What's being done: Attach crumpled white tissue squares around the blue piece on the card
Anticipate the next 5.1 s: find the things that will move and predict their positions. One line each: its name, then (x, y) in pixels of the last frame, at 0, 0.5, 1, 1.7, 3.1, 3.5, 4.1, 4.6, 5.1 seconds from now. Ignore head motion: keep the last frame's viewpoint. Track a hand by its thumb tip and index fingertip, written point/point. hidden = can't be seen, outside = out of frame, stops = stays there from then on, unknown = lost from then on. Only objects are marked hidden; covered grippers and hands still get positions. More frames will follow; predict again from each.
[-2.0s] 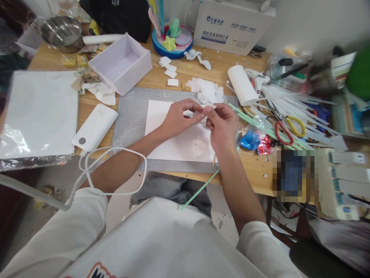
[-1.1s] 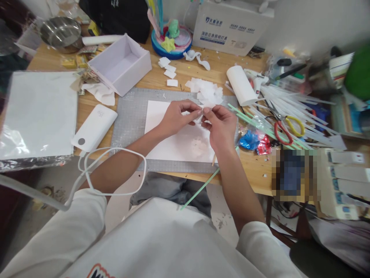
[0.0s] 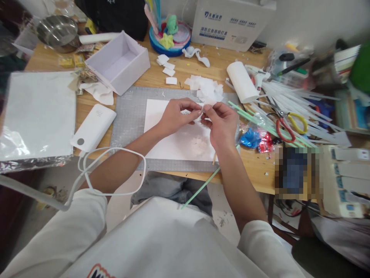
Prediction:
small layered stack of white tissue squares: (201, 112) (201, 111) (201, 111) (202, 111) (199, 107) (200, 106) (196, 106) (190, 96) (189, 96)
thin white tissue square: hidden hidden hidden hidden hidden hidden (203, 106) (211, 93) (209, 90)
left hand: (206, 113)/(203, 112) (205, 112)/(203, 112) (205, 112)/(203, 112) (204, 111)/(203, 112) (197, 109)/(199, 111) (196, 109)/(199, 110) (192, 106)/(193, 108) (184, 99)/(186, 102) (186, 99)/(187, 102)
right hand: (204, 103)/(209, 110) (204, 103)/(208, 111) (204, 104)/(208, 111) (204, 103)/(208, 111) (202, 110)/(197, 109) (204, 108)/(202, 109) (211, 112)/(214, 110) (214, 92)/(219, 94) (217, 77)/(214, 80)

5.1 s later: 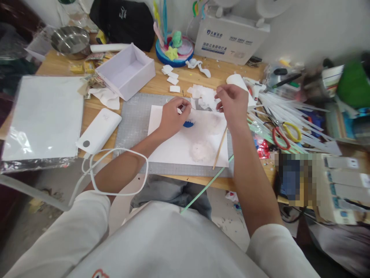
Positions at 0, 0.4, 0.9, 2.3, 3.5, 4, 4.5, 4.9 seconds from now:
small layered stack of white tissue squares: (192, 103) (197, 105) (191, 103) (201, 112) stops
left hand: (189, 107)/(190, 109) (192, 107)/(193, 110) (189, 105)/(188, 98) (196, 113)/(201, 110) (201, 111)/(202, 111) stops
right hand: (219, 87)/(216, 90) (200, 99)/(202, 90) (216, 93)/(219, 85) (204, 109)/(202, 117) (203, 111)/(201, 111) stops

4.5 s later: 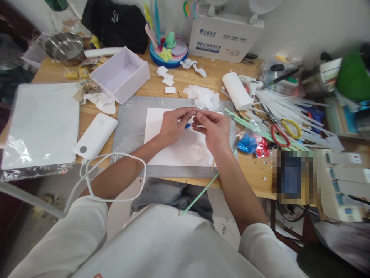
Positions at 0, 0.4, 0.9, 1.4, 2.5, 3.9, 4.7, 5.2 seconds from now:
small layered stack of white tissue squares: (195, 111) (195, 112) (195, 112) (196, 112) (196, 113) (197, 109) (186, 101) (185, 99)
thin white tissue square: hidden hidden hidden hidden hidden hidden (201, 113) (209, 101)
left hand: (194, 112)/(199, 112) (194, 113)/(199, 111) (194, 113)/(199, 111) (194, 113)/(200, 112) (196, 115)/(202, 111) (195, 108)/(196, 112) (181, 95)/(182, 100) (180, 95)/(182, 99)
right hand: (196, 114)/(196, 114) (196, 114)/(196, 114) (196, 114)/(196, 114) (196, 114)/(196, 115) (197, 113)/(196, 114) (197, 115)/(197, 116) (208, 113)/(210, 113) (213, 102)/(214, 102)

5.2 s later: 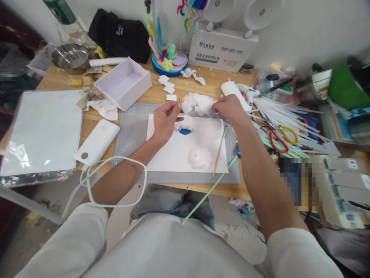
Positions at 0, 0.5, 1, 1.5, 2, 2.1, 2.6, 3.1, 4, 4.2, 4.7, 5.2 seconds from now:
small layered stack of white tissue squares: (186, 107) (188, 110) (191, 112) (192, 115) (192, 114) (192, 114) (192, 116) (194, 117) (193, 116) (193, 116) (192, 114) (189, 113)
left hand: (181, 103)/(182, 106) (184, 106)/(186, 110) (189, 115)/(194, 111) (190, 118)/(196, 112) (190, 118)/(196, 112) (189, 118)/(196, 113) (190, 120)/(196, 115) (192, 120)/(197, 116) (192, 117)/(195, 117) (192, 116)/(194, 117) (190, 112)/(192, 115) (187, 107)/(187, 111)
right hand: (212, 109)/(213, 109) (223, 99)/(220, 103) (192, 113)/(192, 114) (192, 116)/(192, 115) (192, 116)/(192, 116) (191, 116)/(192, 116) (192, 116)/(192, 117) (194, 116)/(193, 118) (193, 118)/(193, 119) (193, 118)/(193, 119) (194, 119)/(195, 121) (198, 120)/(200, 122)

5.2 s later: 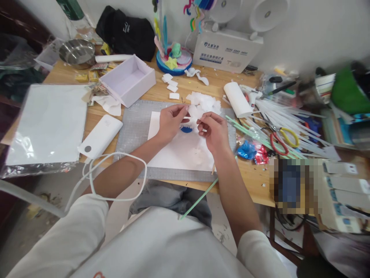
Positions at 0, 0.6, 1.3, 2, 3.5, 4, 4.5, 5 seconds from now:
small layered stack of white tissue squares: (192, 111) (186, 104) (187, 106) (197, 113) (198, 116) stops
thin white tissue square: (195, 120) (206, 107) (205, 103) (209, 105) hidden hidden hidden hidden
left hand: (190, 106)/(190, 109) (181, 100)/(182, 103) (183, 102)/(185, 105) (195, 114)/(198, 116) (197, 117)/(199, 115) stops
right hand: (200, 118)/(202, 120) (213, 109)/(213, 110) (212, 96)/(214, 99) (198, 115)/(198, 116) (199, 117)/(199, 117) (202, 115)/(201, 117) stops

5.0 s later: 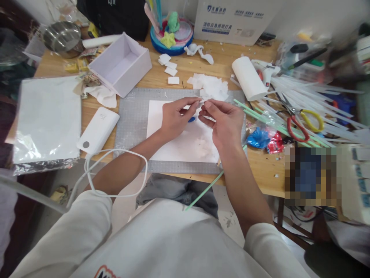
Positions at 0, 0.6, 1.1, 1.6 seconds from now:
left hand: (198, 103)/(201, 100) (199, 104)/(202, 101) (202, 106)/(204, 104) (200, 106)/(202, 109)
right hand: (205, 101)/(206, 103) (205, 101)/(206, 103) (205, 100)/(207, 104) (201, 107)/(200, 108)

